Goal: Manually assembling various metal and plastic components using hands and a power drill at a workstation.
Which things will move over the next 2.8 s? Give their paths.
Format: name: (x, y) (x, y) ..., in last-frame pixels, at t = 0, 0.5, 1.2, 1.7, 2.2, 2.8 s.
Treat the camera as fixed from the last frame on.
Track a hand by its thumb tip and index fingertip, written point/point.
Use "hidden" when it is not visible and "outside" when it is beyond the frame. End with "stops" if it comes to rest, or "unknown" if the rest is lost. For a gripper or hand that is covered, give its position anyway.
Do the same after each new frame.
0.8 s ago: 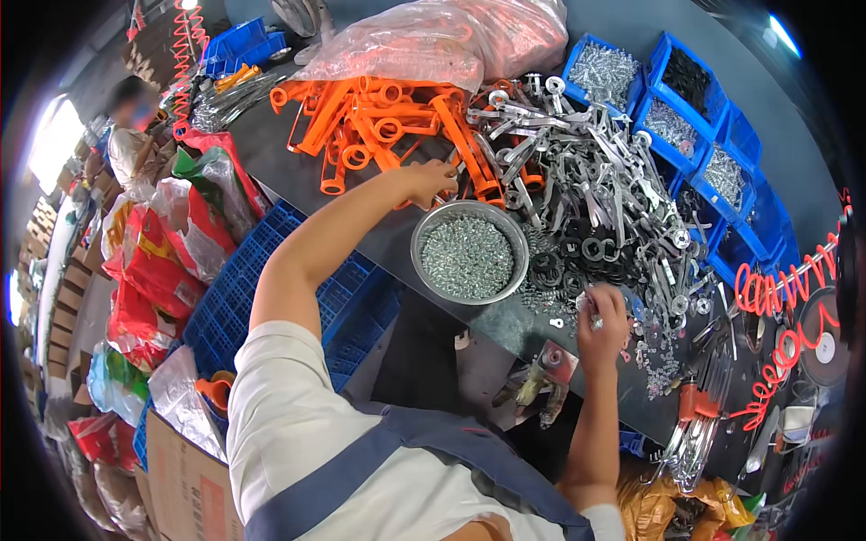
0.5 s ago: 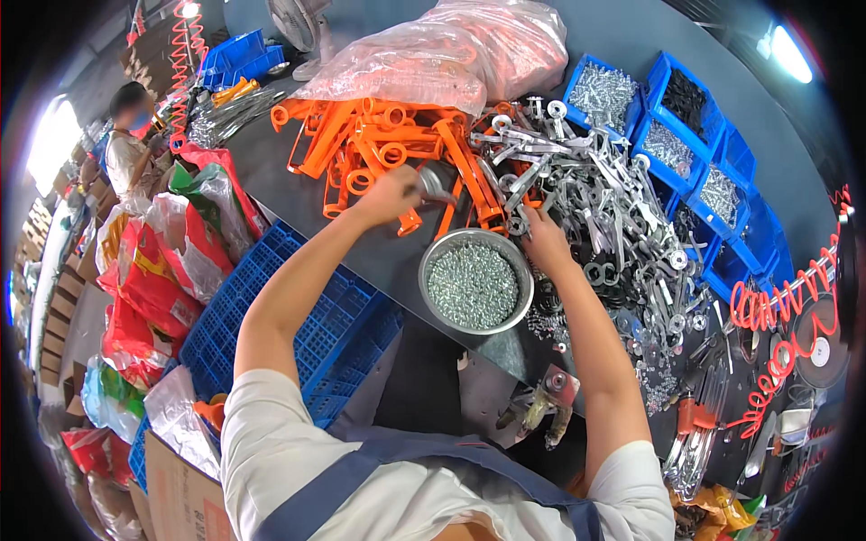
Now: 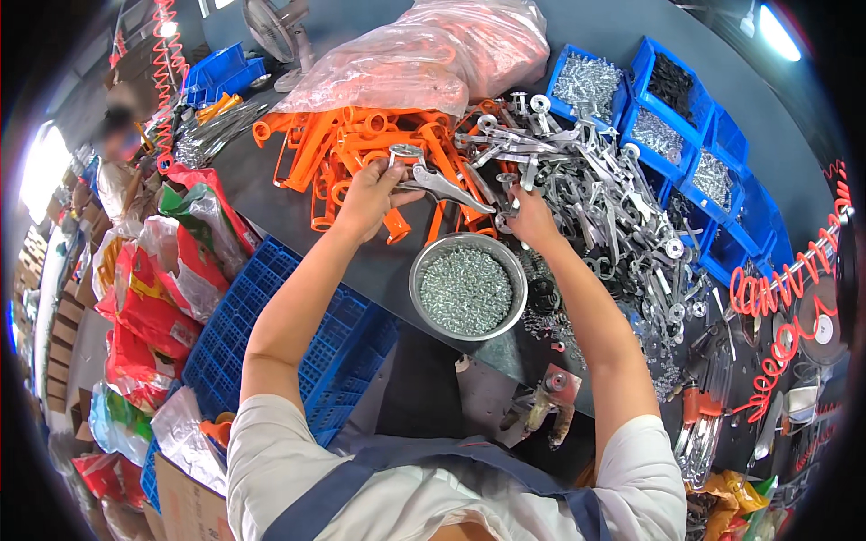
silver metal lever handle: (441, 185) (597, 178) (605, 172) (624, 208) (633, 200) (565, 324)
orange plastic frame with ring end: hidden hidden (512, 179) (476, 177) (438, 181) (438, 181)
left hand: (398, 165)/(408, 164) (538, 161)/(531, 153) (514, 217)/(501, 208) (448, 190)/(461, 178) (512, 182)/(518, 175) (550, 359)/(556, 335)
right hand: (513, 219)/(511, 189) (619, 175)/(626, 174) (590, 187)/(599, 181) (623, 216)/(624, 202) (624, 224)/(633, 207) (553, 354)/(562, 331)

